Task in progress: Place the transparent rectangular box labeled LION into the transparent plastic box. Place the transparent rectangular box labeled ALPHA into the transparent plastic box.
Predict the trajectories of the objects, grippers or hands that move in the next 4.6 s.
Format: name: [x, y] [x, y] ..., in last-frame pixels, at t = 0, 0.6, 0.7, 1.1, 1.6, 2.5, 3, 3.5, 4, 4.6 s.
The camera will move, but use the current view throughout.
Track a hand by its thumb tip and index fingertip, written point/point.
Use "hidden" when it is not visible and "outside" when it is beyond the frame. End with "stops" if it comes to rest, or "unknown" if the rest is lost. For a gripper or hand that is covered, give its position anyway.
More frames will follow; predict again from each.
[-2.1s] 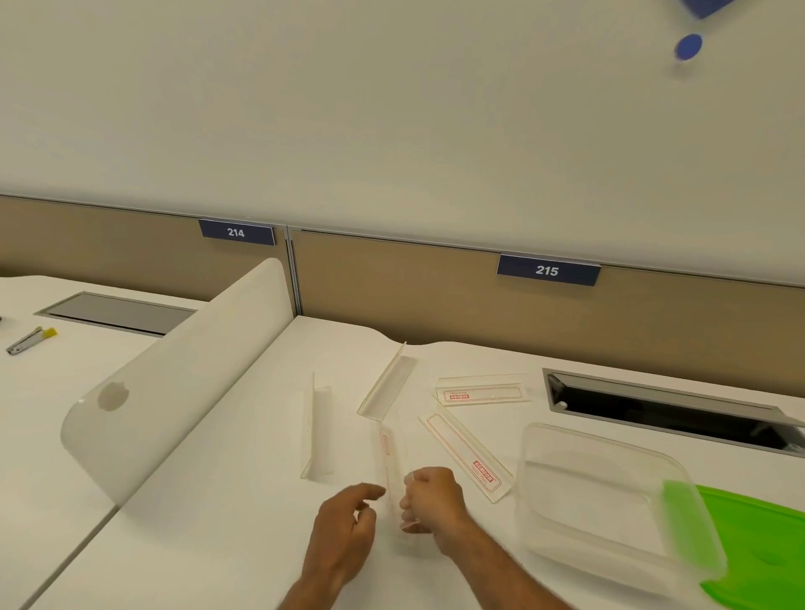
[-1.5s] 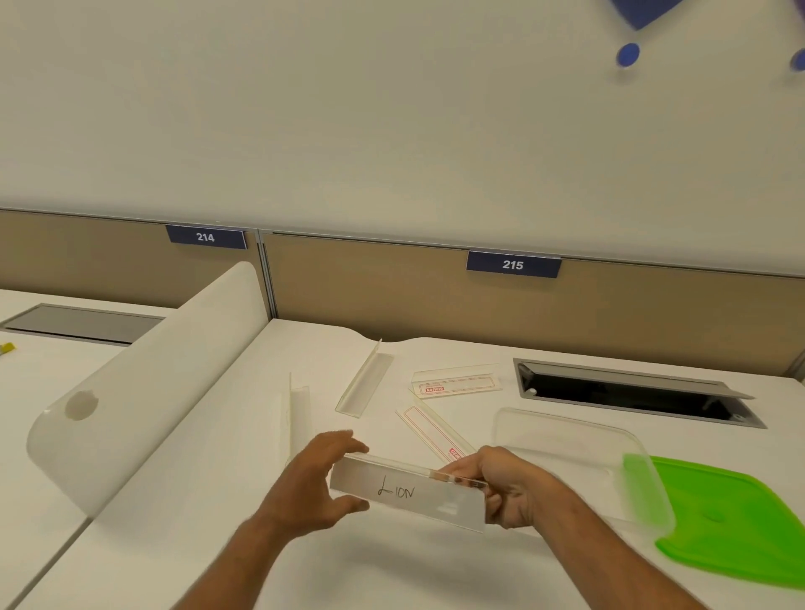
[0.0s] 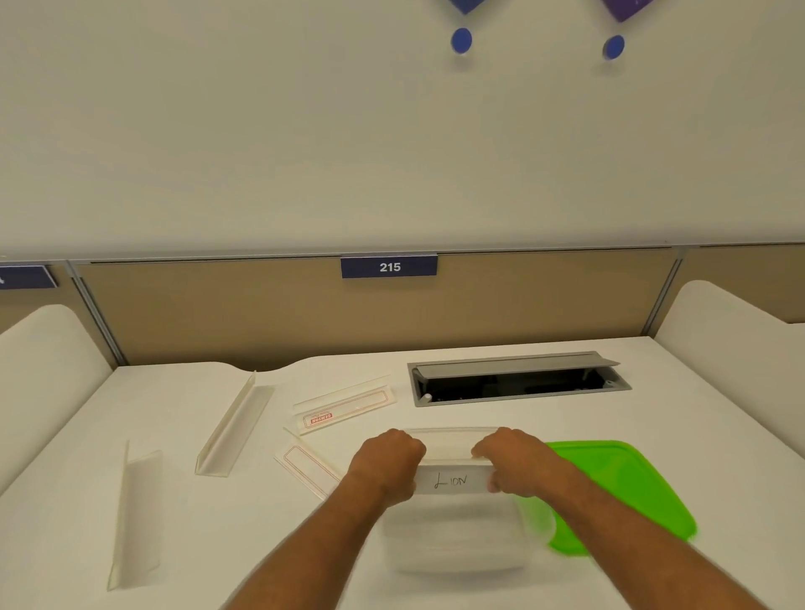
transparent rectangular box labeled LION: [453, 477] [450, 496] stops
transparent rectangular box labeled ALPHA: [314, 469] [314, 469] [314, 469] [314, 469] [314, 469] [301, 485] [283, 477] [260, 462] [331, 462] [434, 473]
left hand: [401, 475]/[407, 460] [398, 479]/[406, 468] [399, 482]/[407, 470] [414, 465]/[412, 445] [320, 457]/[327, 423] [287, 505]/[299, 492] [247, 475]/[243, 474] [275, 471]/[262, 455] [252, 463]/[275, 441] [404, 485]/[398, 448]
right hand: [491, 485]/[475, 450] [490, 499]/[481, 476] [489, 500]/[480, 475] [438, 463]/[440, 439] [335, 456]/[344, 430] [325, 489]/[322, 480] [311, 430]/[290, 425] [298, 505]/[295, 432] [380, 504]/[376, 430] [488, 513]/[472, 446]

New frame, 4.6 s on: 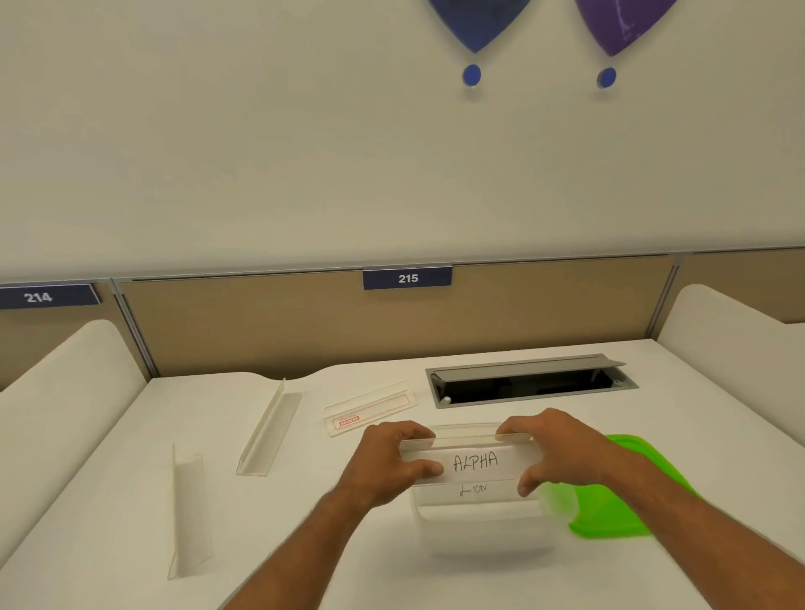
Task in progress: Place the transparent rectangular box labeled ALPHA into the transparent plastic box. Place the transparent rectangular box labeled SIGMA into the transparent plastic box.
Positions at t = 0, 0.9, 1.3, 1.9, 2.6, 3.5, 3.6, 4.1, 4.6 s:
transparent rectangular box labeled ALPHA: [468, 459] [484, 518] [481, 523] stops
transparent rectangular box labeled SIGMA: [370, 407] [370, 407] [370, 407] [370, 407] [370, 407] [370, 405] [371, 403] [364, 381] [370, 418]
left hand: [442, 470]/[433, 438] [438, 510]/[450, 494] [436, 513]/[446, 493] [454, 455]/[449, 432] [338, 385]/[310, 399] [326, 379]/[329, 406] [326, 381]/[328, 402] [317, 395]/[309, 391] [310, 400]/[312, 386]
right hand: [519, 494]/[500, 436] [538, 509]/[514, 496] [534, 507]/[510, 502] [465, 437]/[468, 421] [408, 363]/[423, 365] [398, 357]/[396, 381] [401, 360]/[403, 380] [413, 371]/[421, 365] [438, 359]/[437, 344]

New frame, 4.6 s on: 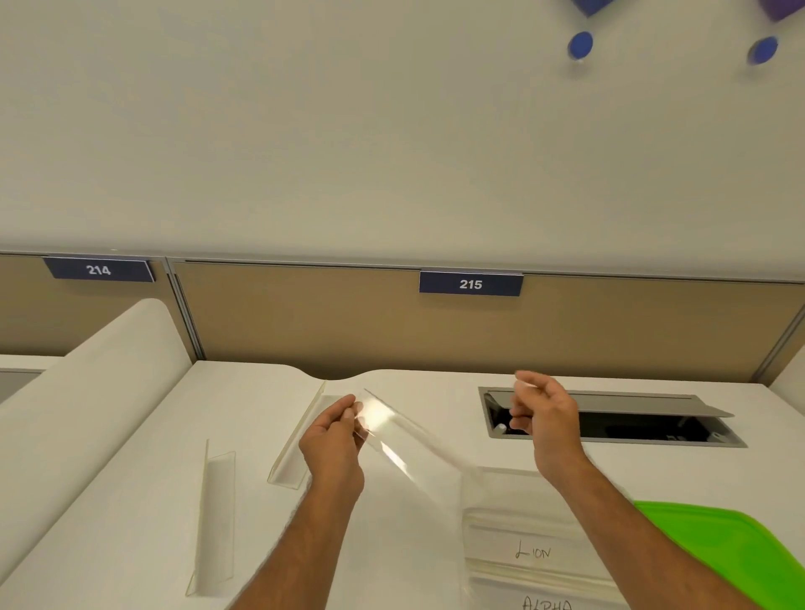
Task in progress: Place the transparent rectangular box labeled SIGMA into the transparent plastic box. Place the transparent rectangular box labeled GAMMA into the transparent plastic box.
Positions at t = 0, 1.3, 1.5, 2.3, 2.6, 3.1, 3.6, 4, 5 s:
transparent rectangular box labeled SIGMA: [418, 447] [475, 468] [496, 475] [569, 542] [567, 562] [557, 595] [554, 605] outside outside
left hand: [352, 418]/[356, 403] [480, 478]/[464, 445] [476, 497]/[472, 449] [539, 551]/[539, 499] [525, 560]/[536, 523] [513, 592]/[523, 554] [499, 579]/[515, 563] [530, 552]/[523, 510] [312, 533]/[263, 454]
right hand: [507, 393]/[508, 373] [510, 485]/[489, 430] [534, 499]/[512, 438] [613, 548]/[583, 501] [614, 564]/[579, 525] [605, 605]/[573, 562] [605, 602]/[571, 575] [567, 540]/[561, 505] [353, 526]/[390, 437]

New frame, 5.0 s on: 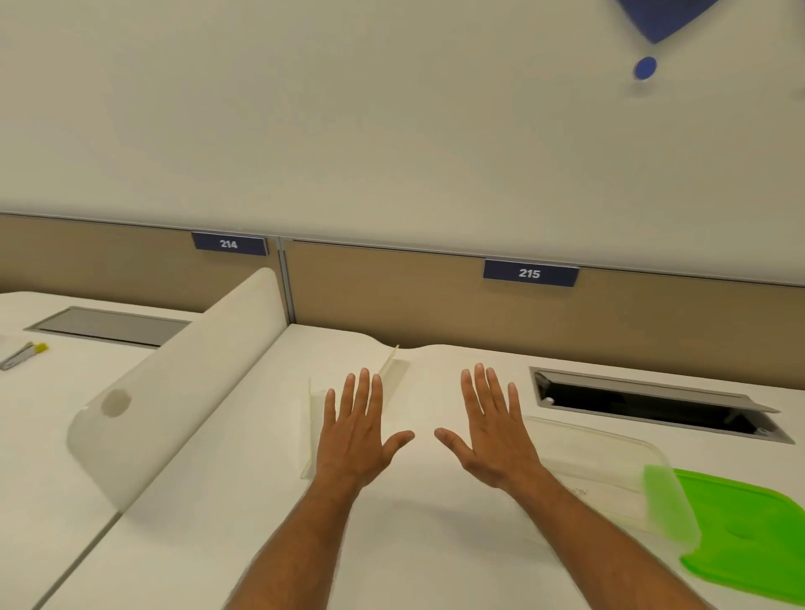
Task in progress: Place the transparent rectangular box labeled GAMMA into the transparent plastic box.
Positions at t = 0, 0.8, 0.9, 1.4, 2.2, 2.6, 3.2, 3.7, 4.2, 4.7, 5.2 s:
transparent rectangular box labeled GAMA: [311, 428] [311, 428] [311, 428] [311, 427] [330, 407] [370, 404] [445, 436] [545, 442] [602, 458] [590, 474] [586, 485]
left hand: [406, 430]/[369, 375] [290, 430]/[307, 392] [289, 436]/[311, 396] [292, 447]/[320, 415] [347, 425]/[321, 407] [376, 435]/[361, 398] [423, 461]/[434, 416] [509, 460]/[514, 417] [560, 454]/[571, 424] [547, 461]/[564, 445] [537, 467]/[549, 456]
right hand: [437, 427]/[465, 372] [310, 443]/[337, 412] [301, 446]/[327, 425] [312, 455]/[315, 450] [352, 459]/[348, 446] [373, 459]/[380, 442] [483, 457]/[476, 396] [579, 471]/[571, 420] [639, 475]/[627, 437] [630, 489]/[616, 461] [627, 498]/[611, 476]

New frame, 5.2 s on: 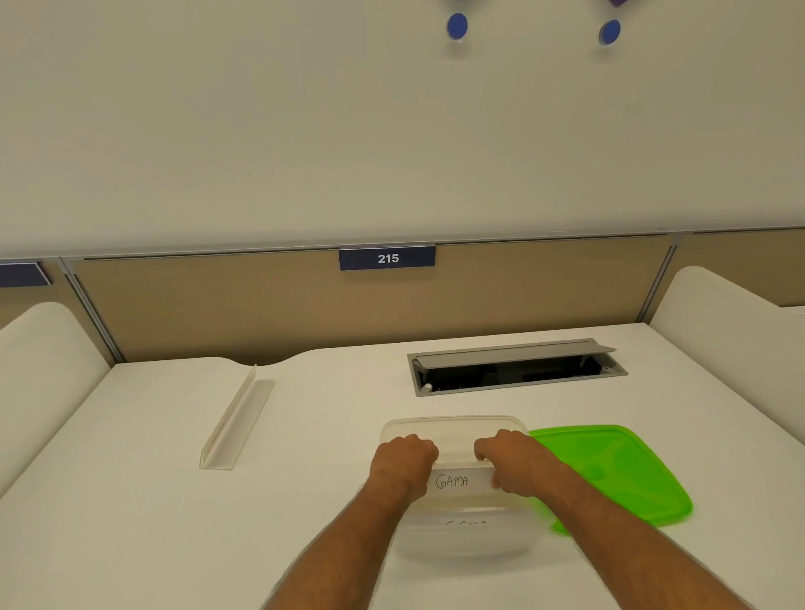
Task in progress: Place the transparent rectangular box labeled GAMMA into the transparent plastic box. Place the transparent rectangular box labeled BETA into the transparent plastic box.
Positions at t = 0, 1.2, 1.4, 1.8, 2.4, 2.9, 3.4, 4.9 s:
transparent rectangular box labeled BETA: [237, 420] [237, 420] [237, 420] [237, 420] [237, 420] [226, 416] [259, 425] [371, 424]
left hand: [410, 473]/[423, 454] [351, 442]/[311, 388] [303, 452]/[256, 400] [234, 461]/[182, 418] [218, 432]/[195, 417] [210, 435]/[206, 445] [213, 454]/[212, 457] [345, 440]/[338, 408]
right hand: [499, 477]/[484, 457] [366, 447]/[390, 376] [322, 455]/[347, 380] [253, 457]/[273, 390] [236, 416]/[234, 380] [239, 422]/[218, 416] [278, 441]/[267, 441] [399, 453]/[394, 401]

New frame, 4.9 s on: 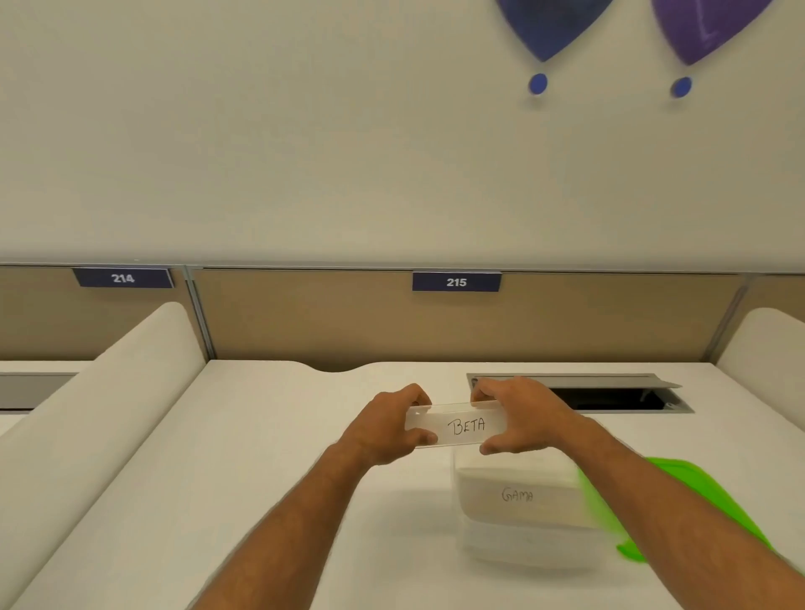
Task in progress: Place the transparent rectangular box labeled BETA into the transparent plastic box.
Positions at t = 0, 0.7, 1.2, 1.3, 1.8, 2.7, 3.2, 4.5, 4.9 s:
transparent rectangular box labeled BETA: [458, 424] [532, 464] [529, 481] [528, 484] [523, 492] stops
transparent plastic container: [535, 506] [535, 506] [535, 506] [535, 506] [535, 506] [535, 506] [521, 500] [440, 590] [435, 594]
left hand: [432, 437]/[424, 409] [504, 475]/[500, 437] [495, 486]/[499, 457] [493, 487]/[497, 459] [480, 487]/[486, 465] [503, 465]/[495, 430] [475, 467]/[471, 462] [358, 559]/[372, 544] [353, 567]/[366, 551]
right hand: [482, 453]/[476, 407] [556, 475]/[545, 442] [551, 489]/[540, 458] [551, 492]/[540, 461] [542, 502]/[532, 470] [550, 463]/[552, 435] [596, 482]/[584, 477] [528, 555]/[518, 536] [523, 562]/[513, 544]

